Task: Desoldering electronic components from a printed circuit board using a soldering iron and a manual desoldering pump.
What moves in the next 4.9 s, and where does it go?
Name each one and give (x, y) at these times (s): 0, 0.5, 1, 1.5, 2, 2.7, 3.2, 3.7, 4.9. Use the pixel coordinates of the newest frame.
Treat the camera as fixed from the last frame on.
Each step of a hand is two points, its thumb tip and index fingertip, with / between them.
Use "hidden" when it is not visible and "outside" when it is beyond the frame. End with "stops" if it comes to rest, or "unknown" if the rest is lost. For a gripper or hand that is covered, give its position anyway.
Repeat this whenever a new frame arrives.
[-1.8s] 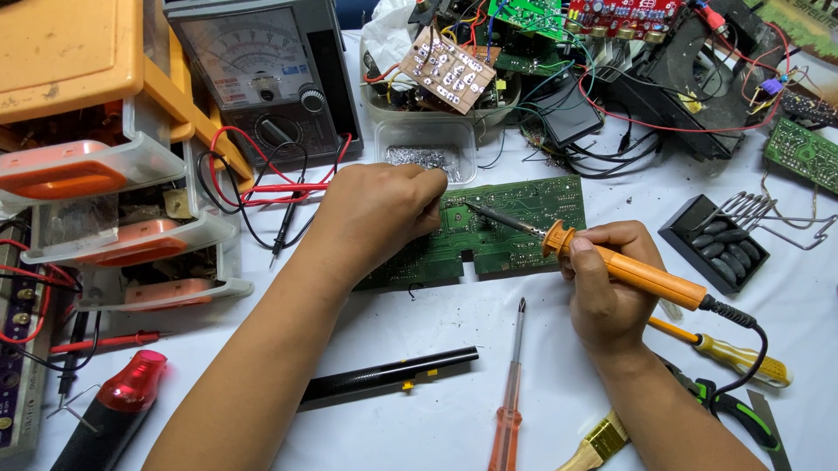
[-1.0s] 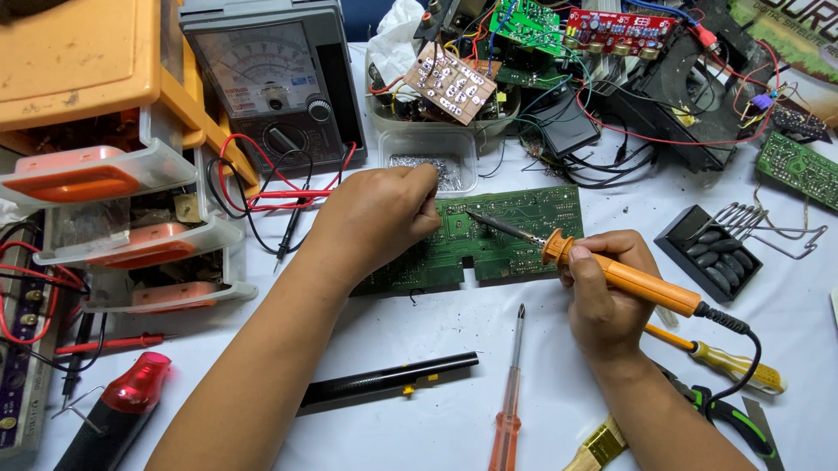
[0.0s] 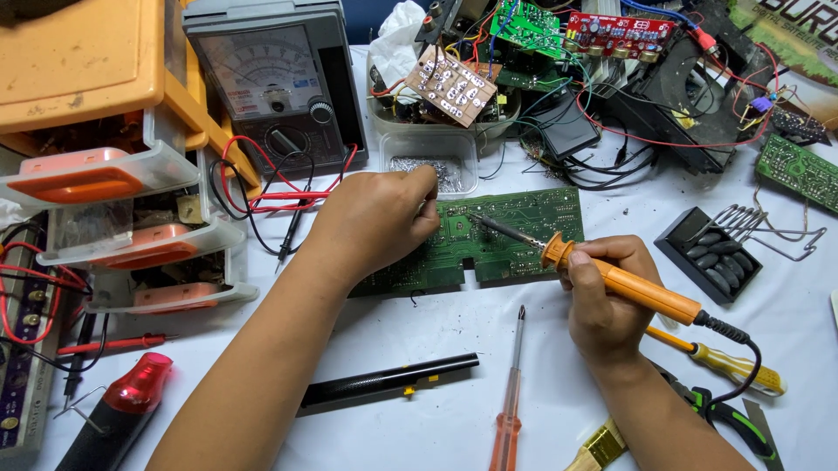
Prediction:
orange soldering iron: (608, 277) (600, 279) (589, 291) (584, 295) (580, 300) (583, 296) (584, 296) (590, 293) (597, 286)
right hand: (583, 254)/(582, 255) (577, 255)/(575, 255) (562, 264)/(569, 263) (559, 270)/(566, 268) (551, 274)/(562, 271) (558, 269)/(565, 265) (561, 271)/(567, 266) (566, 268)/(572, 265) (577, 259)/(578, 263)

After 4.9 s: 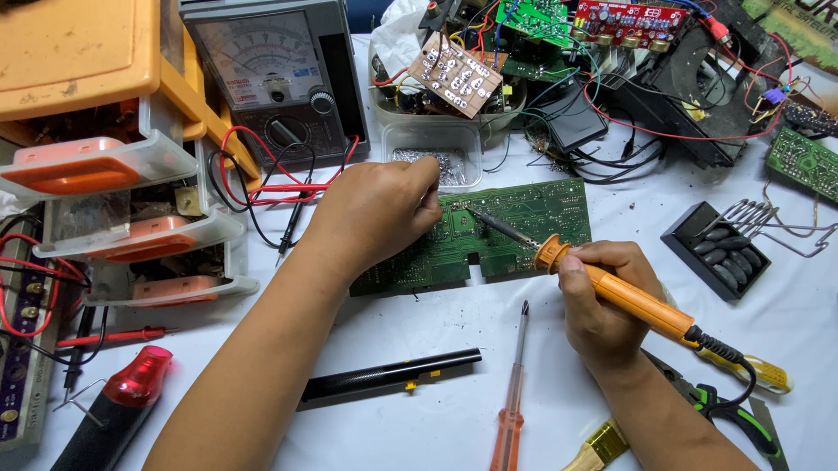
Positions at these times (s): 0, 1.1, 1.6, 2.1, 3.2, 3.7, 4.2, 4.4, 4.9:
orange soldering iron: (602, 281) (616, 265) (637, 246) (637, 247) (625, 253) (624, 253) (622, 258) stops
thin solder wire: (450, 198) (446, 185) (426, 207) (401, 211) (410, 212) (396, 208) (399, 212) (398, 211) (386, 207)
left hand: (427, 191)/(421, 192) (417, 184)/(414, 180) (393, 213)/(392, 204) (380, 210)/(365, 221) (382, 226)/(386, 217) (368, 220)/(366, 218) (372, 223)/(368, 223) (367, 221)/(367, 221) (353, 212)/(356, 213)
right hand: (583, 254)/(584, 258) (591, 240)/(586, 241) (620, 223)/(605, 217) (626, 223)/(608, 219) (605, 229)/(589, 229) (604, 230)/(590, 230) (599, 235)/(587, 234) stops

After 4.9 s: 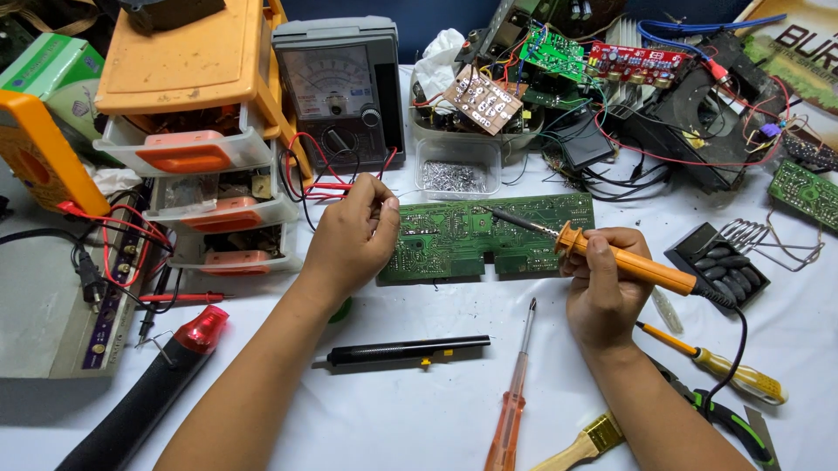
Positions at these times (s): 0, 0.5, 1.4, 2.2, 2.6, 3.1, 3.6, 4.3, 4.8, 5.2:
thin solder wire: (416, 201) (420, 203) (439, 218) (446, 214) (453, 211) (456, 216) (456, 216) (448, 218) stops
left hand: (389, 203)/(391, 206) (394, 205)/(396, 207) (412, 223)/(410, 221) (426, 214)/(420, 216) stops
right hand: (598, 236)/(587, 237) (596, 238)/(587, 240) (594, 237)/(583, 240) (590, 238)/(581, 242) (588, 244)/(579, 247) (603, 248)/(598, 251) (595, 244)/(589, 250) (579, 246)/(573, 250) stops

